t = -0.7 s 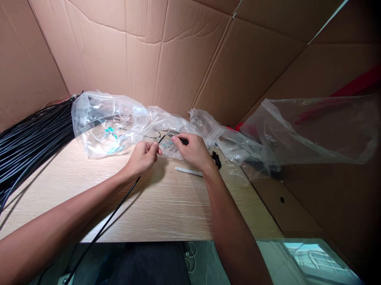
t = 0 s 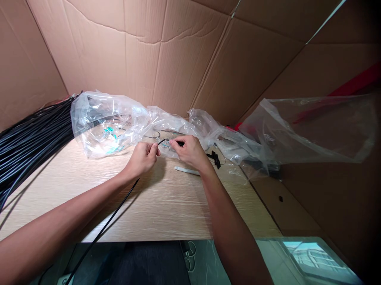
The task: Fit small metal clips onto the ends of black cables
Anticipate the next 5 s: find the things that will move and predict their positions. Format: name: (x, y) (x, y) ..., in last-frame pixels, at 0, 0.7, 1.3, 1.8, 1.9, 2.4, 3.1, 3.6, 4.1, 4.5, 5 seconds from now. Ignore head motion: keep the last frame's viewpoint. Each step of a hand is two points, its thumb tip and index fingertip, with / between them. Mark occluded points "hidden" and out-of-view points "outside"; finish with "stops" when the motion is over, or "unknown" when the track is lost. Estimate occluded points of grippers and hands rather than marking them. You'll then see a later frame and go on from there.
small black thread snips: (179, 143) (179, 143) (178, 141) (182, 139) (185, 137) (188, 131) (170, 137) (172, 140) (172, 141) hidden hidden
left hand: (159, 143)/(159, 157) (155, 142)/(158, 151) (155, 141)/(157, 149) (162, 142)/(162, 151) (163, 145)/(163, 152) (171, 152)/(169, 154) (159, 145)/(158, 152) (156, 142)/(158, 148) (157, 145)/(159, 151) (160, 146)/(160, 151) (166, 143)/(161, 146)
right hand: (170, 140)/(173, 151) (170, 140)/(173, 150) (169, 139)/(170, 147) (174, 136)/(177, 145) (178, 131)/(178, 144) (172, 131)/(178, 137) (170, 134)/(167, 146) (170, 130)/(164, 143) (169, 131)/(167, 146) stops

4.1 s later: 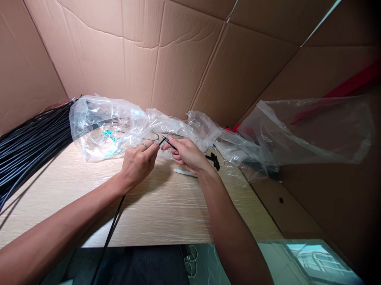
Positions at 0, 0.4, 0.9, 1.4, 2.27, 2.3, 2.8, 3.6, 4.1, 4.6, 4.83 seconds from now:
black cable: (120, 205) (119, 206) (119, 202) (121, 201) (131, 201) (130, 201) (124, 201) (131, 199) (125, 201) (127, 203) (128, 203)
small black thread snips: (170, 143) hidden hidden hidden hidden hidden hidden (177, 134) (182, 129) (198, 124) (197, 129)
left hand: (155, 147)/(158, 153) (158, 149)/(158, 154) (164, 146)/(159, 148) (163, 143)/(162, 150) (165, 145)/(163, 152) (165, 145)/(163, 151) (164, 143)/(162, 152) (168, 148)/(166, 160) (163, 152)/(159, 158) (165, 156)/(162, 166) (163, 154)/(162, 164)
right hand: (167, 133)/(165, 148) (166, 135)/(166, 149) (166, 135)/(167, 148) (166, 136)/(166, 149) (167, 138)/(168, 151) (167, 138)/(168, 151) (166, 138)/(168, 151) (165, 137)/(172, 142) (170, 132)/(174, 137) (183, 124)/(190, 132) (182, 126)/(186, 128)

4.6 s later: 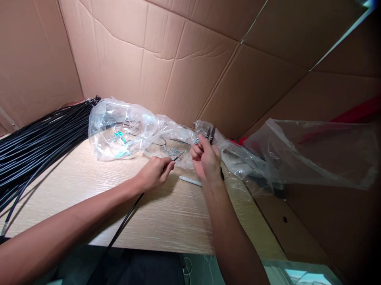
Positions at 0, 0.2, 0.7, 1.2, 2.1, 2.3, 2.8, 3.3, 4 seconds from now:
small black thread snips: (210, 136) (208, 140) (130, 129) (151, 134) (194, 145) (197, 148) (186, 147) (187, 149) (181, 151)
left hand: (174, 163)/(171, 172) (172, 161)/(170, 171) (166, 166)/(171, 159) (171, 157)/(170, 167) (177, 169)/(168, 171) (176, 172)/(166, 173) (176, 162)/(167, 169) (169, 148)/(174, 144) (173, 148)/(170, 155)
right hand: (195, 135)/(201, 143) (194, 136)/(197, 139) (135, 134)/(129, 134) unknown

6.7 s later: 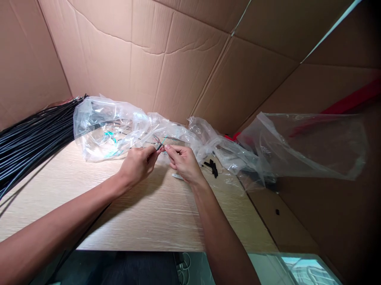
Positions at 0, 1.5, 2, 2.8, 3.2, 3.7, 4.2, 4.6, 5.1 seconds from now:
black cable: (106, 209) (114, 202) (117, 204) (118, 202) (116, 204) (118, 204) (116, 204) stops
left hand: (161, 153)/(154, 161) (161, 148)/(159, 156) (164, 154)/(164, 147) (169, 153)/(167, 156) (166, 155)/(165, 165) (166, 155)/(164, 165) (168, 152)/(169, 161) (160, 155)/(163, 153) (160, 153)/(161, 157)
right hand: (165, 144)/(161, 153) (172, 141)/(167, 152) (170, 142)/(171, 146) (165, 147)/(166, 149) (166, 148)/(169, 152) (169, 146)/(170, 148) stops

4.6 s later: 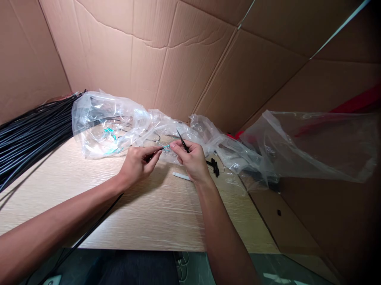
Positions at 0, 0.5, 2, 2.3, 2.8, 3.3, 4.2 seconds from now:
black cable: (114, 204) (113, 204) (128, 201) (131, 202) (125, 203) stops
left hand: (161, 153)/(164, 151) (161, 151)/(162, 155) (169, 152)/(165, 149) (170, 154)/(166, 161) (161, 149)/(161, 153) (160, 149)/(162, 153) (164, 152)/(163, 158)
right hand: (170, 143)/(172, 148) (171, 144)/(172, 149) (167, 142)/(169, 146) (169, 141)/(171, 146) (172, 144)/(170, 153) (168, 144)/(168, 153) (165, 147)/(168, 155)

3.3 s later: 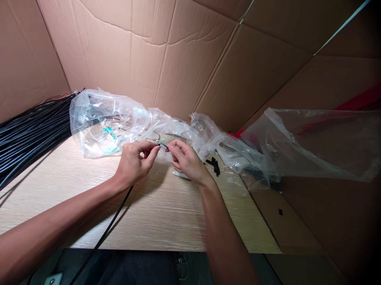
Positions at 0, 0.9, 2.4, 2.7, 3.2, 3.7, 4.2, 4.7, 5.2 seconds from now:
black cable: (123, 203) (124, 204) (118, 202) (117, 201) (116, 205) (116, 204) (108, 209) (113, 201) (113, 202)
left hand: (160, 148)/(161, 152) (164, 151)/(162, 157) (166, 150)/(159, 160) (165, 151)/(161, 159) (162, 148)/(158, 158) (168, 157)/(157, 165) (156, 147)/(155, 156) (165, 147)/(161, 157) (158, 146)/(156, 156)
right hand: (168, 143)/(168, 152) (165, 146)/(167, 154) (165, 145)/(171, 153) (168, 144)/(172, 152) (164, 143)/(170, 152) (172, 150)/(173, 153) (162, 143)/(171, 152) (170, 144)/(171, 151) (162, 144)/(169, 152)

